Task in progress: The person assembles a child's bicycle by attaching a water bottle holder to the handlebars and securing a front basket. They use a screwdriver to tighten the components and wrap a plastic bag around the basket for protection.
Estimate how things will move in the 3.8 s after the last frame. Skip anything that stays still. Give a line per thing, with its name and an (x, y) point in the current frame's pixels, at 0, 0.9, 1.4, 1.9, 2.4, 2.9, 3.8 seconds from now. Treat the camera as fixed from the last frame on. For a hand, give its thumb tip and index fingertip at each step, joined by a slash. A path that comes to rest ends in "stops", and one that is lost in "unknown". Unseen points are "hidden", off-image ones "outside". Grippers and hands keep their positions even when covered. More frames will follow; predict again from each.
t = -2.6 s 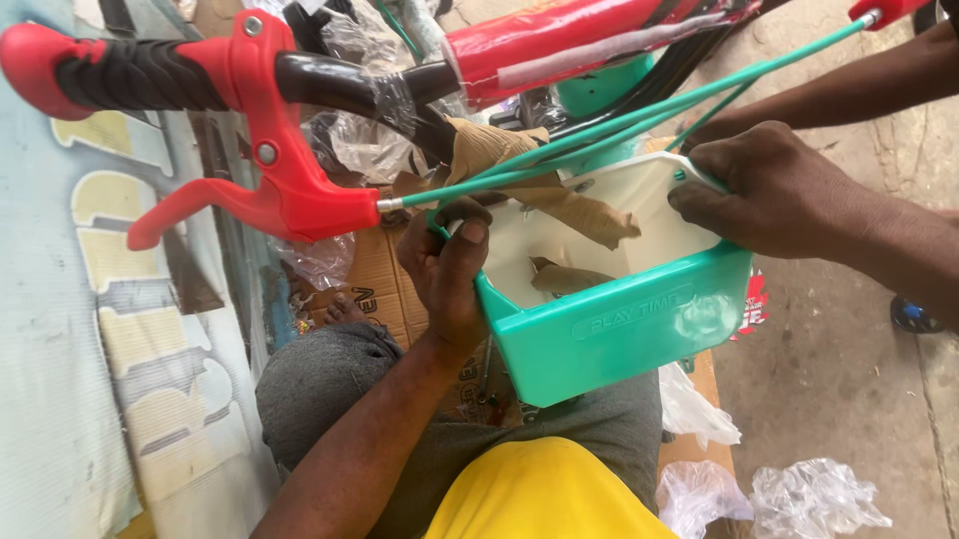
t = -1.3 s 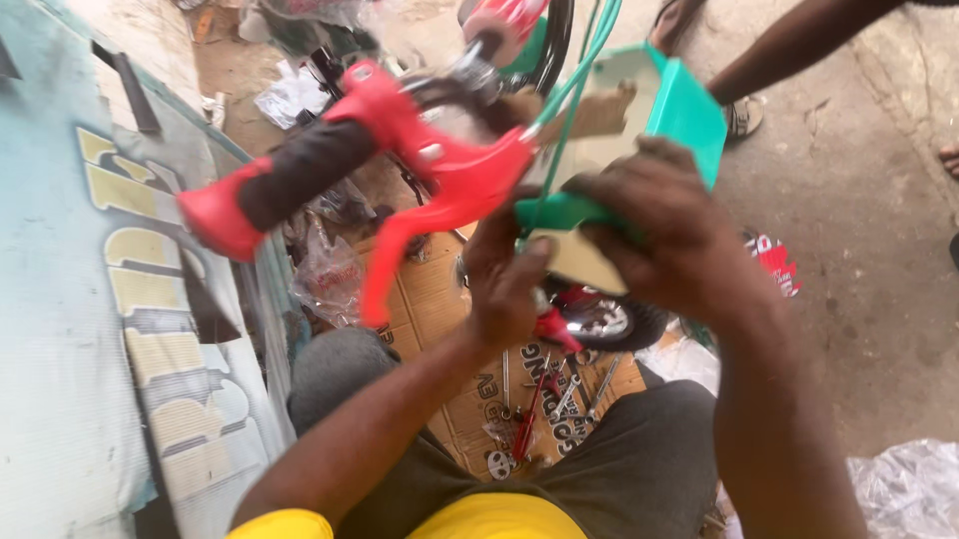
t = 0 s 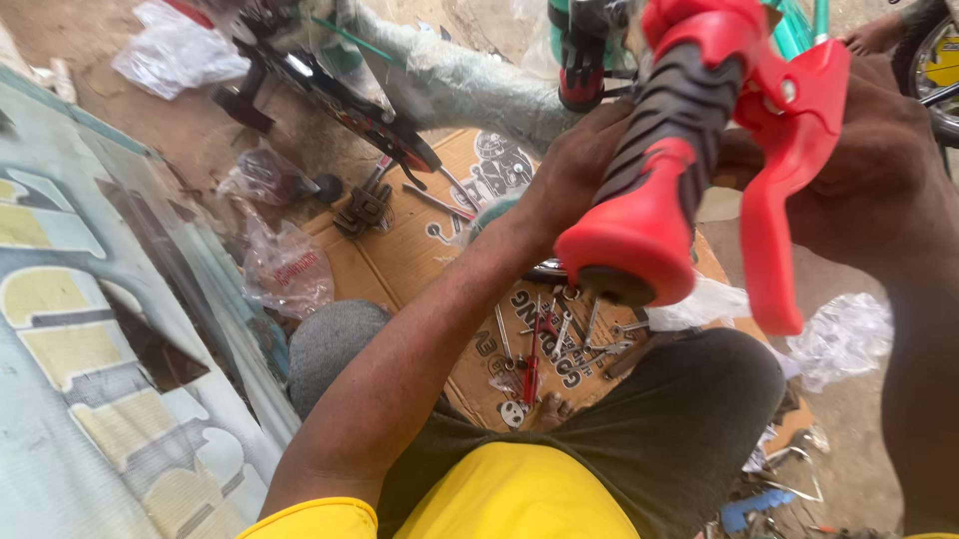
child's bicycle with red handlebar grips: (577, 97) (585, 100) (585, 100) (585, 100) (585, 100) (571, 91) (474, 38)
white basket with teal rim: (734, 120) (736, 160) (740, 169) (729, 169) (742, 133) (759, 88) (651, 90)
left hand: (665, 178)/(673, 131) (685, 171)/(713, 141) (671, 199)/(718, 157) (724, 201)/(701, 152) (702, 190)/(715, 141) (695, 186)/(688, 122) (567, 163)/(546, 155)
right hand: (740, 176)/(726, 140) (748, 193)/(761, 172) (731, 198)/(748, 148) (727, 182)/(747, 129) (724, 171)/(748, 118) (859, 143)/(910, 101) (784, 92)/(818, 59)

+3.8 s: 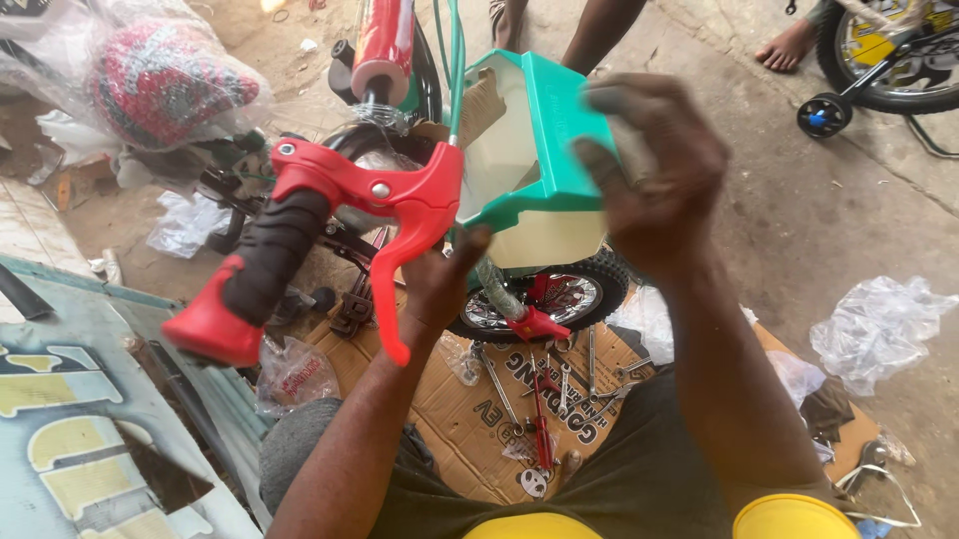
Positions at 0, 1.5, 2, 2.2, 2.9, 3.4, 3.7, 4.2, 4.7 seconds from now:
child's bicycle with red handlebar grips: (382, 157) (488, 291) (498, 297) (516, 296) (530, 272) (500, 284) (479, 279) (308, 162) (308, 162)
white basket with teal rim: (532, 157) (454, 191) (455, 200) (475, 220) (479, 233) (465, 186) (477, 171) (485, 160) (485, 160)
large translucent plastic bag: hidden (804, 403) (804, 403) (804, 403) (761, 405) (765, 391) (753, 265) (704, 232) (741, 242)
small white plastic bag: (644, 319) (644, 319) (656, 326) (649, 349) stops
left hand: (482, 233)/(467, 231) (444, 247)/(404, 215) (474, 360)/(453, 319) (565, 387)/(570, 345) (605, 341)/(600, 308) (562, 345)/(562, 310) (601, 339)/(590, 283) (581, 278)/(589, 285) (636, 345)/(619, 308)
right hand: (589, 142)/(601, 112) (570, 292)/(582, 285) (677, 318)/(683, 300) (666, 298)/(673, 271) (786, 366)/(811, 354) (745, 404)/(761, 404) (821, 268)/(805, 256) (842, 220)/(831, 211) (831, 219)/(821, 219)

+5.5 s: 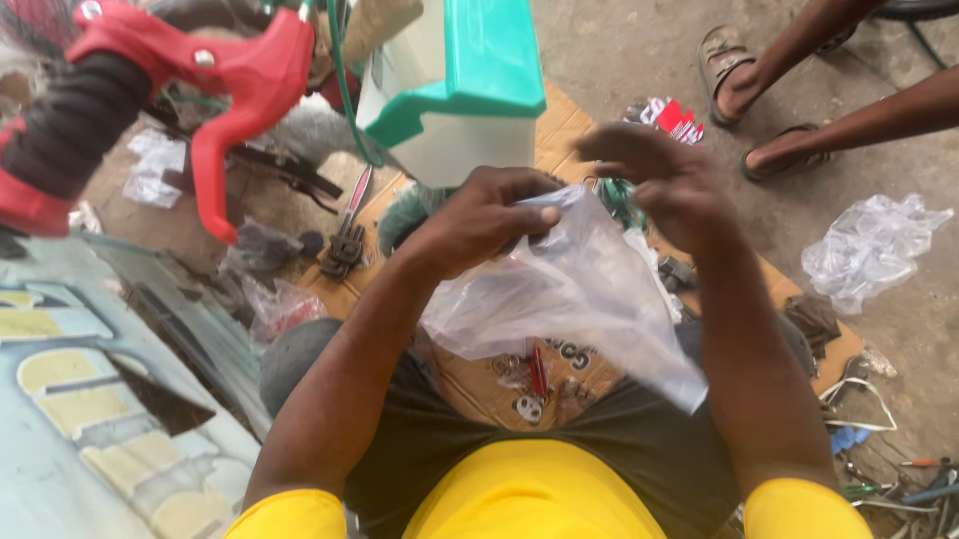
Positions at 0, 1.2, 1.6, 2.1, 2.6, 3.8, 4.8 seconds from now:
large translucent plastic bag: (562, 292) (571, 248) (521, 234) (516, 71) (512, 54) (436, 89) (413, 90)
left hand: (555, 216)/(564, 200) (394, 172)/(415, 162) (338, 150)/(356, 144) (370, 141)/(386, 151) (349, 124)/(373, 144) (342, 187)/(356, 166) (362, 168)/(369, 163)
right hand: (638, 201)/(610, 145) (747, 147)/(701, 42) (597, 184)/(577, 178) outside outside outside (471, 63)/(458, 37)

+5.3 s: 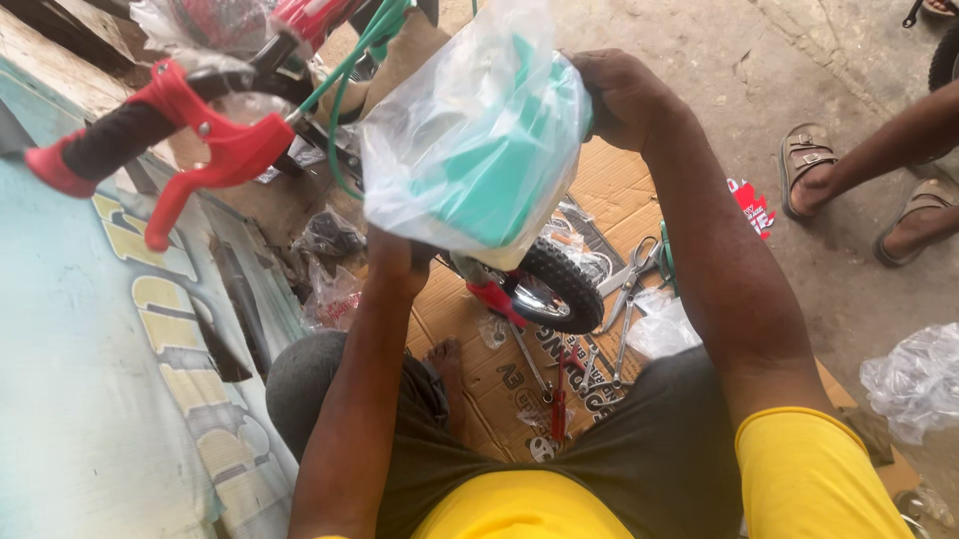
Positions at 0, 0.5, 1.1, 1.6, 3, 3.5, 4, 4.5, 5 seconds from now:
child's bicycle with red handlebar grips: (307, 97) (307, 97) (307, 97) (307, 97) (307, 97) (307, 97) (307, 97) (307, 97) (435, 202)
white basket with teal rim: (479, 157) (479, 157) (479, 157) (479, 157) (479, 157) (479, 157) (479, 157) (479, 157) (499, 184)
large translucent plastic bag: (477, 135) (520, 140) (532, 147) (505, 153) (520, 154) (492, 173) (485, 211) (493, 177) (487, 160)
left hand: (406, 191)/(416, 174) (424, 202)/(426, 205) (444, 219)/(442, 223) (421, 208)/(442, 228) (435, 248)/(442, 244) (429, 186)/(438, 181) (460, 230)/(453, 213) (460, 234)/(451, 231) (524, 294)/(515, 283)
right hand: (566, 63)/(543, 81) (583, 143)/(575, 153) (615, 141)/(589, 144) (584, 125)/(571, 121) (567, 150)/(559, 140) (528, 145)/(527, 136) (544, 130)/(521, 138) (570, 139)/(551, 141) (545, 199)/(528, 181)

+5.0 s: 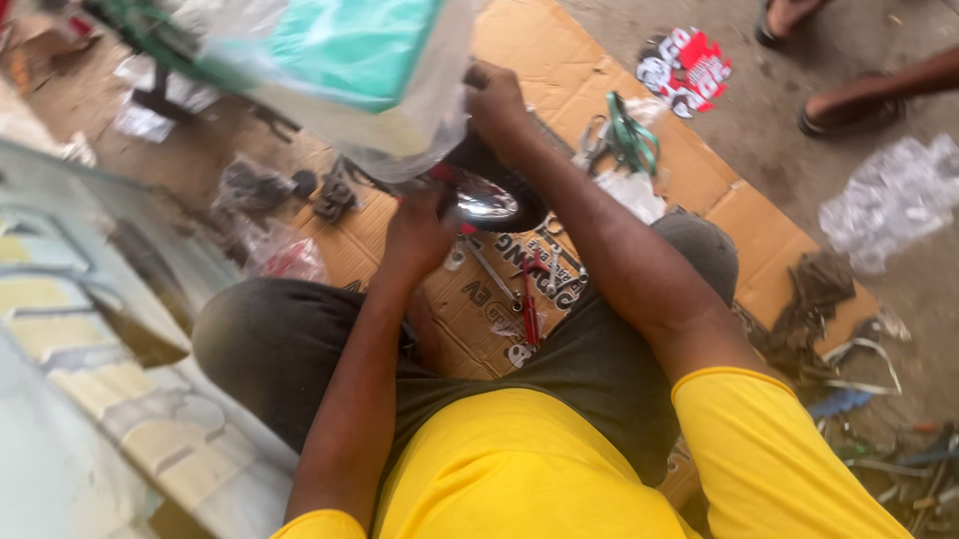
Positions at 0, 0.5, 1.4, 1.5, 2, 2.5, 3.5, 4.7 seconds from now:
child's bicycle with red handlebar grips: (300, 112) (457, 131) (369, 106) (224, 4) (224, 4) (224, 4) (224, 4) (213, 29)
white basket with teal rim: (352, 67) (410, 13) (349, 26) (358, 4) (358, 4) (358, 4) (358, 4) (348, 78)
left hand: (459, 206)/(449, 195) (528, 220)/(526, 203) (545, 308)/(533, 293) (544, 320)/(536, 291) (410, 226)/(421, 172) (283, 94)/(246, 56) (575, 204)/(557, 205) outside
right hand: (459, 90)/(436, 71) (575, 118)/(574, 100) (512, 242)/(524, 228) (511, 240)/(524, 224) (372, 95)/(394, 91) (296, 209)/(324, 176) (597, 93)/(590, 66) outside

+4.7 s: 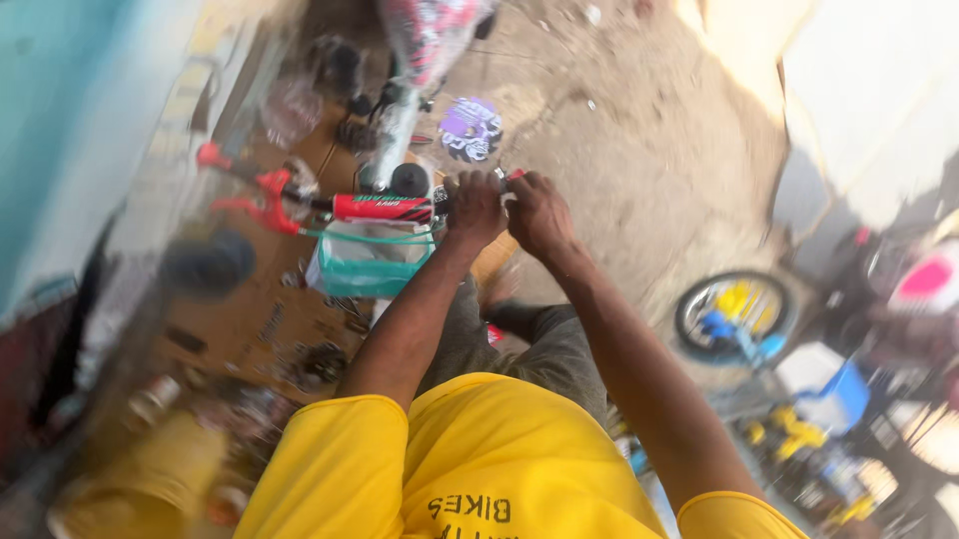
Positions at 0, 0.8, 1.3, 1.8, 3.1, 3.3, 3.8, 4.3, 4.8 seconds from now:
child's bicycle with red handlebar grips: (390, 165) (371, 143) (366, 133) (377, 169) (574, 203) (610, 213) (665, 224) (728, 218) (830, 217)
white basket with teal rim: (367, 262) (336, 267) (335, 255) (347, 287) (671, 264) (712, 271) (768, 265) (841, 241) outside
large translucent plastic bag: (364, 265) (364, 265) (334, 270) (354, 292) (674, 264) (714, 269) (758, 260) (827, 233) (948, 188)
left hand: (502, 201)/(495, 176) (492, 194)/(498, 212) (442, 201)/(434, 219) (459, 236)/(454, 249) (675, 156)/(669, 168) (704, 165)/(704, 177) (757, 191)/(754, 192) (854, 175)/(846, 177) (944, 158)/(948, 144)
right hand: (510, 204)/(506, 189) (453, 40)/(451, 29) outside outside (414, 77)/(385, 61) (473, 117)/(442, 114) (568, 186)/(538, 185) (635, 245)/(615, 248) (721, 279)/(710, 282)

